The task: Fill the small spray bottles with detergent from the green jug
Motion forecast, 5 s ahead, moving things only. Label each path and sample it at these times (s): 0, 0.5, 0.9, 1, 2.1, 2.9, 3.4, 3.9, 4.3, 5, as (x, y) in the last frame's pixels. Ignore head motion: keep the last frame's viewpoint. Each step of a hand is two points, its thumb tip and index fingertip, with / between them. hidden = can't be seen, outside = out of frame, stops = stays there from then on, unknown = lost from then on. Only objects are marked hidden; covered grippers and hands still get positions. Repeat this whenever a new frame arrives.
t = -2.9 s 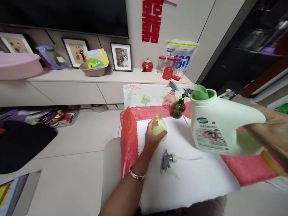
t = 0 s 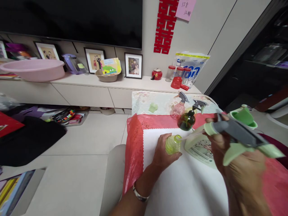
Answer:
grey and green spray head: (238, 137) (187, 136) (184, 139) (184, 139) (176, 140) (178, 133) (181, 133) (179, 132) (181, 133) (182, 136)
left hand: (179, 154)/(171, 135) (179, 152)/(171, 134) (178, 149)/(172, 133) (177, 150)/(174, 134) (176, 149)/(174, 136) (175, 149)/(174, 136) (176, 150)/(173, 134) (176, 149)/(174, 135) stops
right hand: (204, 134)/(215, 119) (179, 142)/(180, 128) (179, 142)/(179, 130) (180, 142)/(179, 130) (177, 142)/(176, 135) (175, 141)/(177, 134) (178, 140)/(176, 136) (176, 142)/(175, 135) (176, 142)/(177, 137) (175, 141)/(173, 138)

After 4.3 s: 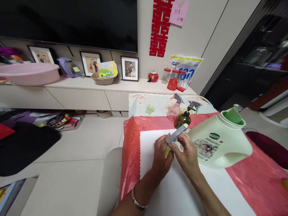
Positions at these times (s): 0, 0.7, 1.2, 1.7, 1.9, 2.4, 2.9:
grey and green spray head: (176, 134) (177, 136) (176, 138) (173, 138) (173, 138) (170, 138) (170, 136)
left hand: (171, 149)/(172, 136) (170, 149)/(169, 137) (171, 150)/(166, 134) (172, 150)/(167, 133) (173, 149)/(168, 133) (171, 149)/(172, 137) (172, 149)/(171, 137)

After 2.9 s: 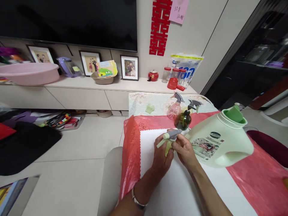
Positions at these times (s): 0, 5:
small yellow-green bottle: (168, 147) (243, 129)
grey and green spray head: (171, 136) (255, 118)
left hand: (172, 148)/(171, 136) (170, 146)/(167, 141)
right hand: (172, 142)/(169, 134) (255, 122)/(256, 125)

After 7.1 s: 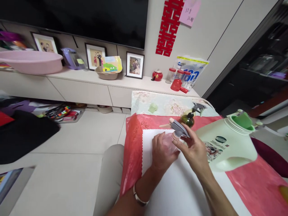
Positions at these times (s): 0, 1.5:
right hand: (175, 137)/(182, 122) (174, 137)/(174, 128)

